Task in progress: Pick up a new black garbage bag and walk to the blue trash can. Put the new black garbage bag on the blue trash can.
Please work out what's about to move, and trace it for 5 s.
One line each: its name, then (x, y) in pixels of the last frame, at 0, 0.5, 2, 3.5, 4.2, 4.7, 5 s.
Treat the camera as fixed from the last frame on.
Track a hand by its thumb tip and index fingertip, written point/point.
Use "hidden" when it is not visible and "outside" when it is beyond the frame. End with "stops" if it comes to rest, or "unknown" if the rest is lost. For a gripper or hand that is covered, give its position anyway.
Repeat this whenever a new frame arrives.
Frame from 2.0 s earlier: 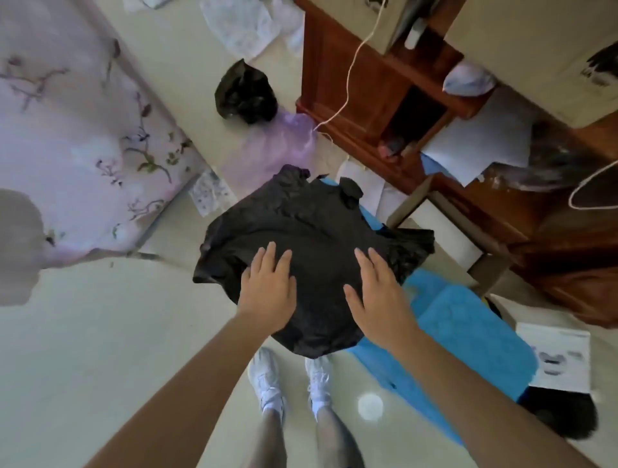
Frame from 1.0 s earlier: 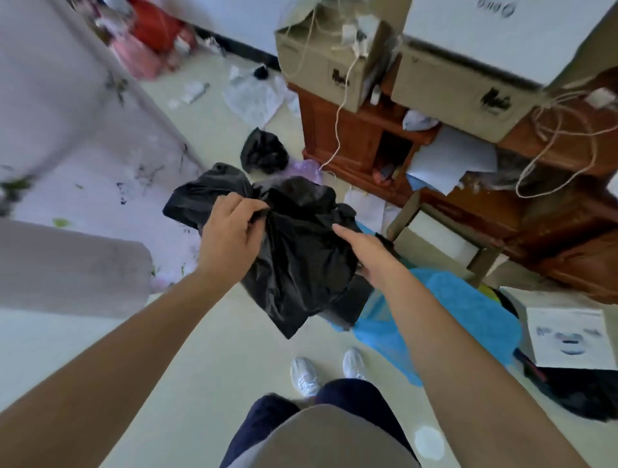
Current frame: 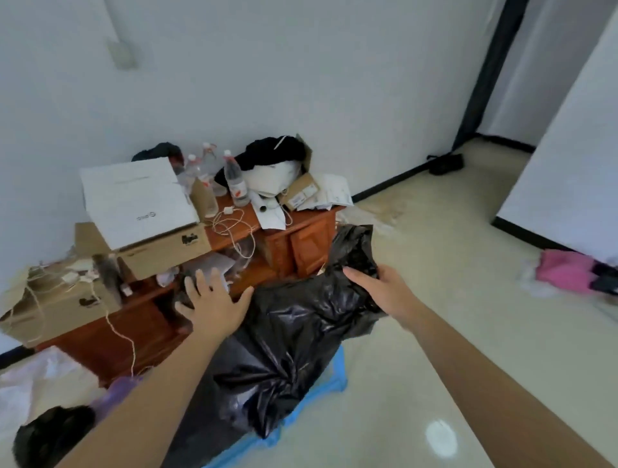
black garbage bag: (295, 333) outside outside outside outside outside outside
left hand: (251, 283)/(213, 268) (560, 367)/(544, 371) outside outside outside outside outside
right hand: (342, 268)/(343, 274) outside outside outside outside outside outside

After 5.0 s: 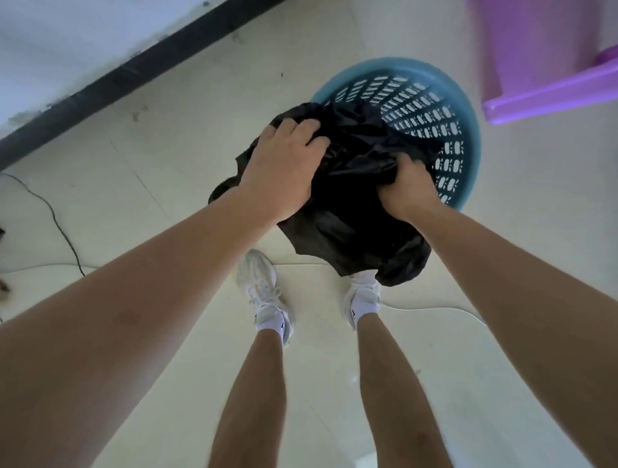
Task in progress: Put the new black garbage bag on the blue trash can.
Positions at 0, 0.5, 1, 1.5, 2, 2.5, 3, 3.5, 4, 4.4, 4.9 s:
black garbage bag: (343, 188) (339, 227) (370, 204) (374, 207) (371, 131) (363, 140) (368, 159) (343, 136) (363, 129) (343, 130) (326, 139)
blue perforated trash can: (396, 130) (396, 130) (396, 130) (396, 130) (396, 130) (396, 130) (396, 130) (351, 152) (365, 132) (343, 133) (326, 141)
left hand: (299, 165)/(316, 138) (303, 201)/(314, 185) (316, 147)/(302, 129) (291, 176)/(302, 141) (325, 30)/(309, 41) (248, 44)/(259, 78) (273, 216)/(281, 227) (284, 210)/(292, 200) (275, 161)/(223, 129) (257, 155)/(251, 131) (246, 170)/(239, 145)
right hand: (382, 183)/(392, 163) (375, 215)/(380, 184) (442, 168)/(455, 162) (459, 177)/(456, 173) (489, 82)/(480, 85) (476, 87)/(479, 111) (441, 212)/(428, 217) (396, 200)/(397, 202) (464, 177)/(493, 158) (420, 143)/(432, 126) (369, 135)/(363, 105)

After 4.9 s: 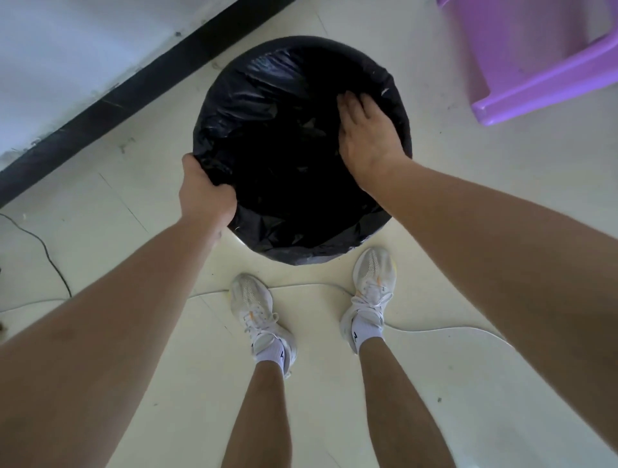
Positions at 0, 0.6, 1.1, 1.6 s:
black garbage bag: (301, 150) (297, 127) (295, 124) (289, 124)
blue perforated trash can: (301, 152) (297, 130) (295, 127) (289, 127)
left hand: (218, 188)/(212, 163) (227, 155)/(206, 139) (276, 220)/(279, 210) (264, 218)/(251, 209)
right hand: (347, 143)/(340, 114) (388, 110)/(395, 132) (360, 201)/(354, 201) (366, 194)/(364, 196)

